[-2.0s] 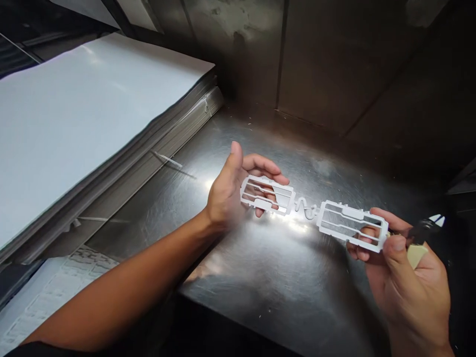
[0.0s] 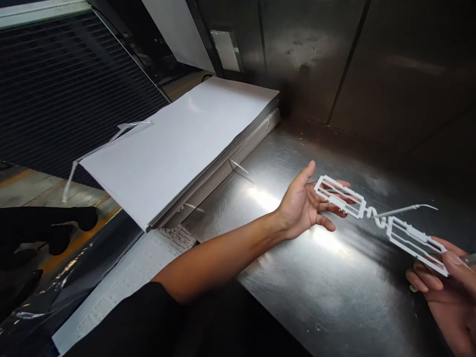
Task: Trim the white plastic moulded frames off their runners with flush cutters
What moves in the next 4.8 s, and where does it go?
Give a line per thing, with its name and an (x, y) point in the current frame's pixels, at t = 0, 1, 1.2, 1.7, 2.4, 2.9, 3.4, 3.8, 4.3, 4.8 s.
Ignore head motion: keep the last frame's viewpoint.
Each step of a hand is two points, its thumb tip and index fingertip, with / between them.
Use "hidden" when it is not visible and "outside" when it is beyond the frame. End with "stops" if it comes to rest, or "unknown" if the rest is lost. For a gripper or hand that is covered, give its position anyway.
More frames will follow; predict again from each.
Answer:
flush cutters with cream handles: (469, 261) (449, 265) outside outside outside outside (454, 272) (401, 269) stops
white plastic moulded frame: (340, 197) (284, 263) (301, 242) (343, 198) (348, 196) (354, 212) (346, 212) (362, 234) (365, 239) (364, 240)
white plastic moulded frame: (417, 245) (373, 259) (399, 252) (448, 237) (453, 237) (456, 243) (446, 223) outside outside outside
white curved plastic runner: (378, 217) (324, 256) (346, 243) (388, 211) (392, 214) (390, 224) (390, 216) (418, 244) (422, 249) (420, 250)
left hand: (313, 166)/(350, 188) (374, 227)/(371, 237) (343, 191)/(356, 215) (326, 173)/(342, 194) (335, 158)/(343, 189) (339, 206)/(350, 197) (373, 218)/(353, 202) (393, 254)/(370, 223) (390, 259)/(374, 228) (392, 256)/(373, 229)
right hand: (438, 253)/(434, 251) (408, 272)/(390, 243) (445, 269)/(428, 240) outside (452, 266)/outside outside unknown

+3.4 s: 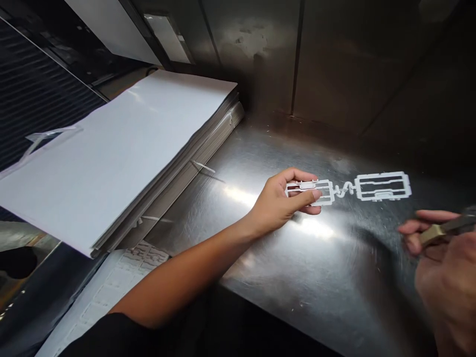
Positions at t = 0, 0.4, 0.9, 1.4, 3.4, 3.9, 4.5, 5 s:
flush cutters with cream handles: (395, 226) (359, 233) (357, 234) (357, 235) hidden hidden (413, 228) (362, 228)
white plastic moulded frame: (309, 193) (322, 210) (325, 213) (325, 215) (273, 218) (288, 256) (295, 261) (296, 261)
white plastic moulded frame: (383, 186) (414, 210) (412, 214) (414, 217) (315, 174) (318, 196) (332, 207) (330, 203)
white curved plastic runner: (344, 189) (364, 208) (367, 212) (367, 214) (315, 192) (354, 213) (371, 213) (375, 205)
left hand: (329, 194)/(315, 183) (346, 221)/(329, 198) (345, 226)/(332, 202) (346, 224)/(331, 204) (314, 183)/(323, 187) (341, 206)/(331, 222) (340, 210)/(339, 222) (339, 207)/(341, 219)

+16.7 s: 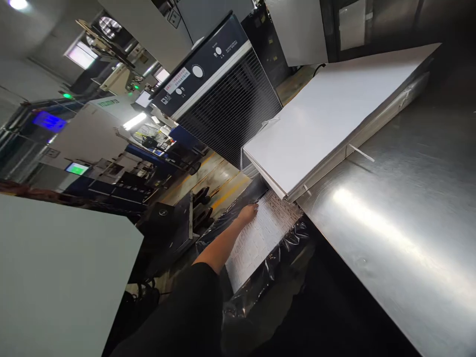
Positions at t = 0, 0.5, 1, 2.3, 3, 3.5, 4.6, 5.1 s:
left hand: (260, 213)/(258, 207) (260, 211)/(257, 208) (369, 225)/(378, 229) unknown

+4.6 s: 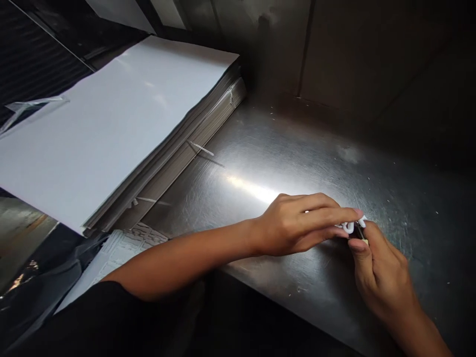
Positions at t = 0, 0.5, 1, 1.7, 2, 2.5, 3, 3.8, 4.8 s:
flush cutters with cream handles: (358, 232) (351, 228) (350, 225) (343, 228) (346, 230) (350, 228) (346, 233) (349, 230) (354, 230)
white curved plastic runner: (353, 224) (345, 220) (348, 210) (346, 218) (348, 223) (350, 226) (344, 221) (341, 205) (342, 212)
left hand: (349, 238)/(360, 227) (345, 220)/(357, 215) (350, 197)/(337, 207) (356, 204)/(336, 208) (352, 209)/(341, 212) (350, 214)/(345, 217) (351, 204)/(334, 212) (347, 203)/(325, 208) (338, 212)/(334, 219)
right hand: (351, 237)/(348, 238) (348, 237)/(345, 244) (350, 236)/(345, 237) (352, 235)/(341, 244) (352, 234)/(342, 245) (347, 234)/(340, 239) (343, 238)/(343, 247) (341, 236)/(346, 247) (347, 238)/(346, 238)

